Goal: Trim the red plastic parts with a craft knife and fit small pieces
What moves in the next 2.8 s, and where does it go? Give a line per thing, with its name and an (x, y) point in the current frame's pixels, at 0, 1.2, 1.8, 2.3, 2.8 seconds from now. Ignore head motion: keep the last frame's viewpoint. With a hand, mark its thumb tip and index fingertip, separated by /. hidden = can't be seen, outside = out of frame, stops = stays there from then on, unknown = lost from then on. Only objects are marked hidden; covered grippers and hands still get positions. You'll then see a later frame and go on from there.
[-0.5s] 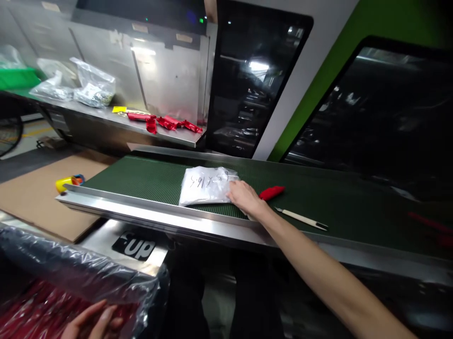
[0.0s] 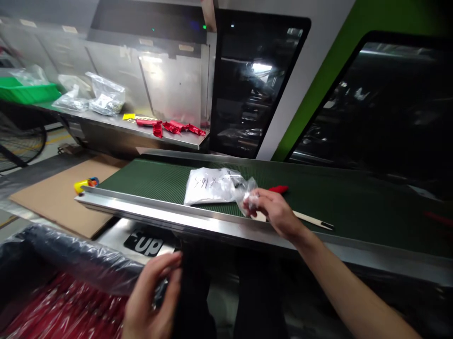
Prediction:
red plastic part: (278, 190) (278, 190) (274, 192) (273, 279) (254, 299)
small clear plastic sleeve: (247, 199) (262, 282) (239, 276) (239, 286) (232, 291)
left hand: (181, 274)/(177, 259) (260, 281)/(256, 294) (232, 270)/(226, 281) (238, 263)/(235, 276) (226, 272)/(228, 280)
right hand: (247, 197)/(242, 207) (271, 285)/(277, 297) (283, 187)/(284, 185) (310, 309)/(298, 302) outside/(277, 334)

